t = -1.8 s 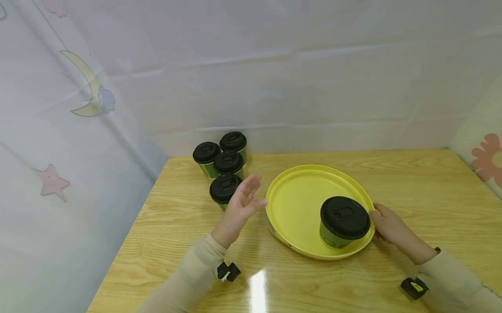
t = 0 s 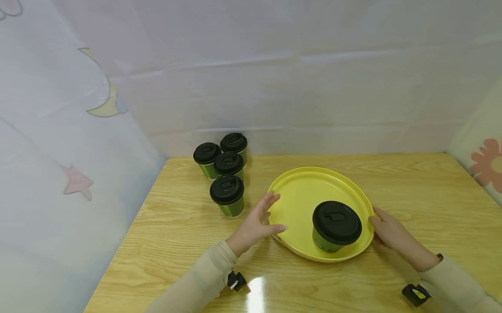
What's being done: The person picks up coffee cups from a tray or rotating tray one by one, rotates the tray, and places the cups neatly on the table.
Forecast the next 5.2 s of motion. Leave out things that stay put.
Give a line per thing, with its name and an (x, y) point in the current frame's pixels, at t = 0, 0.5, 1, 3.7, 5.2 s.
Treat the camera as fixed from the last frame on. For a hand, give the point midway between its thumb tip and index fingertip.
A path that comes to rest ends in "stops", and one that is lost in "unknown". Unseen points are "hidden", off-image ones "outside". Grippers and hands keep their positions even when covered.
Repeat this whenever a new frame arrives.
green paper coffee cup with black lid: (336, 227) (334, 227) hidden hidden (298, 214)

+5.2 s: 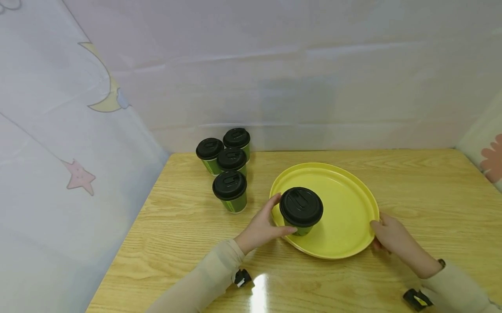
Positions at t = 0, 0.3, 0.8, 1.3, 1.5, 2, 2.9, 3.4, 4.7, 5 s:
green paper coffee cup with black lid: (301, 211) (300, 209) (299, 209) (301, 209) (300, 210) (296, 205) (274, 202) (267, 201) (233, 193) (226, 191)
left hand: (293, 210) (296, 209) (298, 206) (307, 210) (306, 211) (304, 205) (285, 199) (275, 198) (239, 191) (232, 189)

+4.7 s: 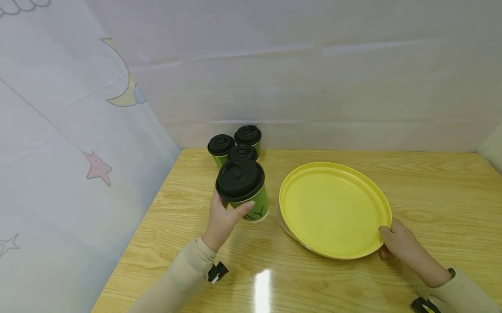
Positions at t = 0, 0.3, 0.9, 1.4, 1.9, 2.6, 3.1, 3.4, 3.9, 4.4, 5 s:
green paper coffee cup with black lid: (243, 189) (236, 186) (226, 183) (216, 182) (208, 181) (198, 180) stops
left hand: (249, 186) (242, 185) (230, 182) (221, 180) (212, 180) (203, 178) (199, 177) (198, 176) (200, 178) stops

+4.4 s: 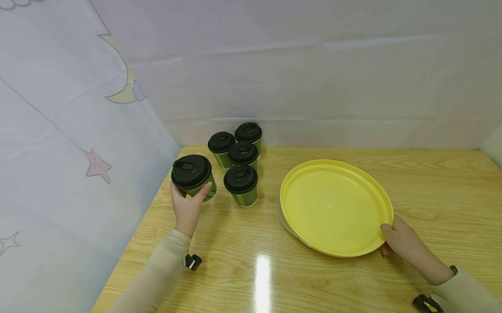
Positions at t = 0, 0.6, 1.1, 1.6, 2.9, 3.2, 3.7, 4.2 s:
green paper coffee cup with black lid: (194, 177) (196, 179) (198, 180) (201, 181) (204, 185) stops
left hand: (200, 177) (202, 178) (204, 179) (206, 180) (209, 182) (209, 184) stops

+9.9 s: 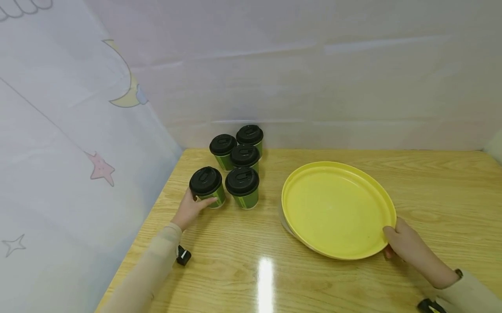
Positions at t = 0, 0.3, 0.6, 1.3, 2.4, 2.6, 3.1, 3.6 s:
green paper coffee cup with black lid: (207, 187) (207, 187) (207, 186) (206, 186) (210, 184) (211, 183) (210, 181) (213, 179)

